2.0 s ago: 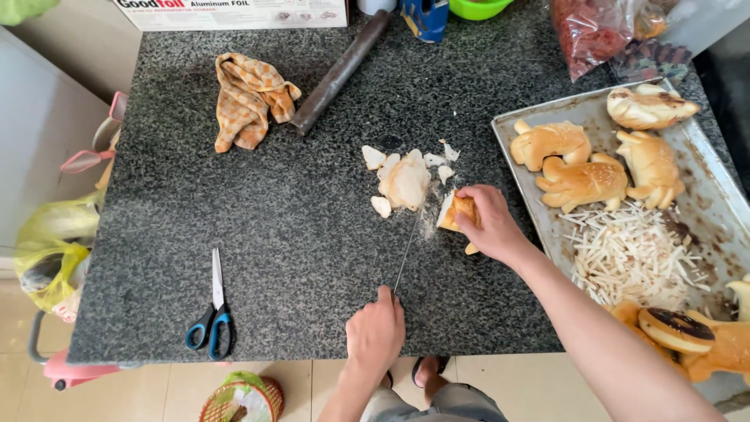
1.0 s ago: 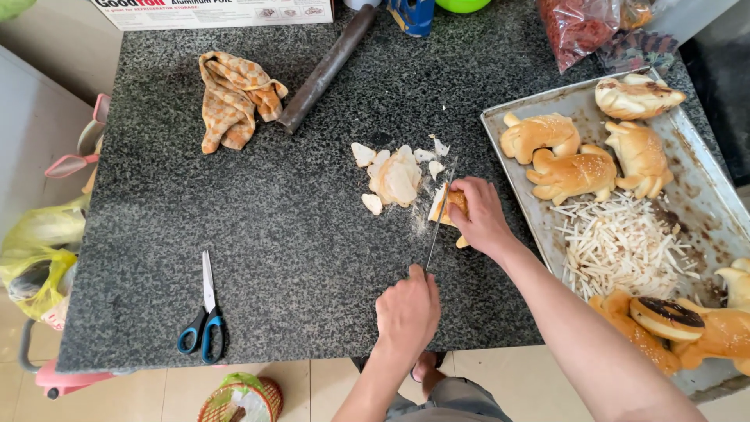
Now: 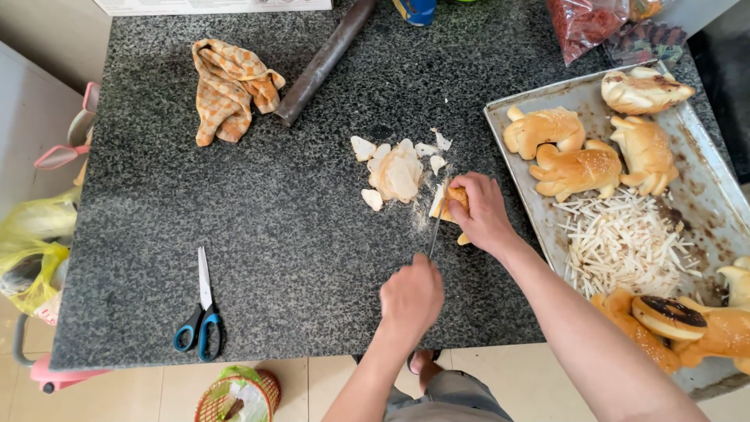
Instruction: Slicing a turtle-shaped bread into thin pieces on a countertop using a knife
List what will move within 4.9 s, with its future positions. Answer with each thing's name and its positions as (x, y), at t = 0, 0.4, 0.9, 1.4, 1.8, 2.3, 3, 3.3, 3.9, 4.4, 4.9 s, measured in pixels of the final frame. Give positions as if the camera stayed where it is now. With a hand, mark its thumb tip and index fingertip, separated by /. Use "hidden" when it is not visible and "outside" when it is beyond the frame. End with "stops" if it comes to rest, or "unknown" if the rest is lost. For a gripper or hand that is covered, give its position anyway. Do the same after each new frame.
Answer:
thin-bladed knife: (439, 216) (438, 216) (434, 221) (424, 245) (416, 265) (417, 230) (441, 224) (441, 226) (440, 220) (441, 215) (434, 232)
left hand: (433, 270)/(423, 269) (432, 275)/(419, 265) (425, 267)/(418, 278) (410, 299)/(405, 301) (404, 321)/(396, 321) (414, 277)/(403, 287) (434, 275)/(422, 282) (434, 277)/(422, 285) (435, 273)/(425, 278) (434, 270)/(421, 267) (423, 283)/(417, 296)

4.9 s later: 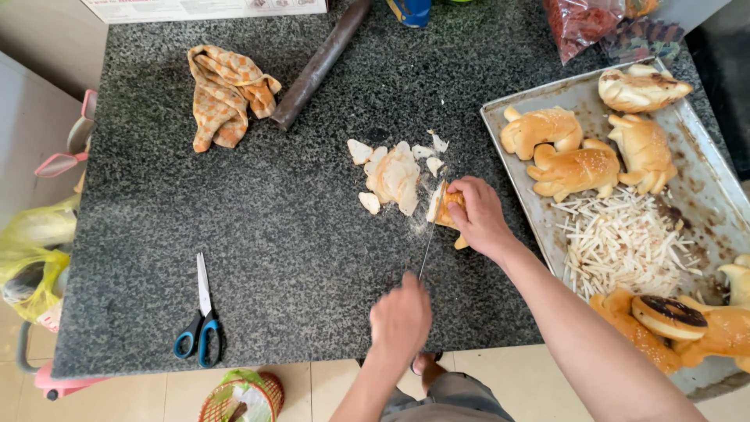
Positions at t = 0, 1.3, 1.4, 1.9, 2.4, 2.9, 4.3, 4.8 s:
thin-bladed knife: (431, 234) (418, 263) (419, 254) (422, 246) (418, 248) (394, 243) (354, 253) (350, 243)
turtle-shaped bread: (449, 209) (452, 205) (450, 207) (445, 210) (443, 214) (442, 218) (442, 263) (442, 263)
small white bread scrap: (434, 165) (434, 165) (434, 165) (434, 165) (434, 165) (434, 165) (461, 202) hidden
left hand: (420, 286)/(415, 299) (406, 314)/(400, 322) (411, 304)/(404, 314) (413, 292)/(409, 304) (407, 302)/(399, 301) (384, 293)/(376, 298) (346, 295)/(340, 304) (344, 289)/(338, 291)
right hand: (452, 205)/(451, 192) (452, 203)/(451, 192) (451, 202)/(451, 191) (451, 203)/(452, 190) (451, 202)/(451, 190) (451, 203)/(451, 191) (462, 209)/(469, 199) (462, 204)/(467, 192)

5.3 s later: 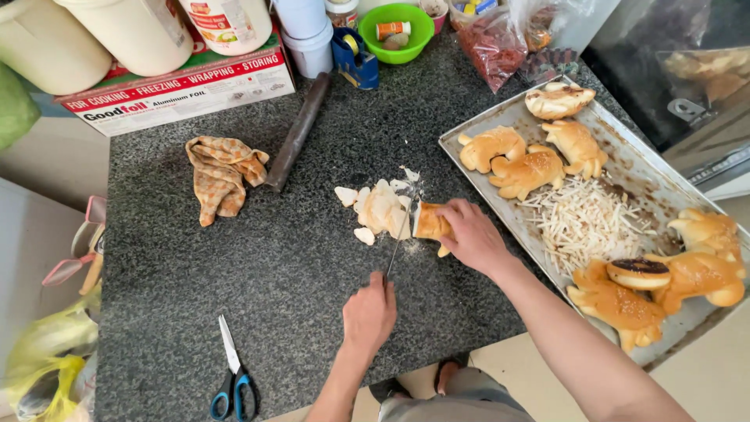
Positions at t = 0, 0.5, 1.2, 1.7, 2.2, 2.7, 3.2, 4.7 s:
thin-bladed knife: (398, 238) (422, 234) (422, 241) (423, 241) (423, 235) (421, 237) (420, 251) (420, 236)
left hand: (390, 284)/(380, 279) (423, 281)/(414, 283) (424, 290)/(416, 293) (423, 289)/(417, 297) (424, 287)/(415, 281) (429, 294)/(415, 287) (423, 307)/(414, 306) (421, 290)/(408, 278)

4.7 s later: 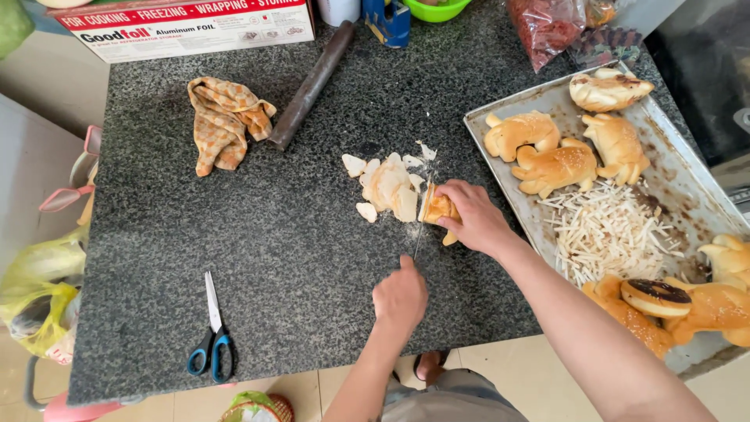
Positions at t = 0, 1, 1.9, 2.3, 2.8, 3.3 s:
thin-bladed knife: (423, 220) (411, 260) (409, 264) (405, 270) (411, 250) (402, 241)
left hand: (414, 277)/(404, 262) (400, 316)/(390, 311) (398, 320)/(390, 318) (391, 328)/(389, 331) (400, 303)/(391, 307) (394, 291)/(387, 298)

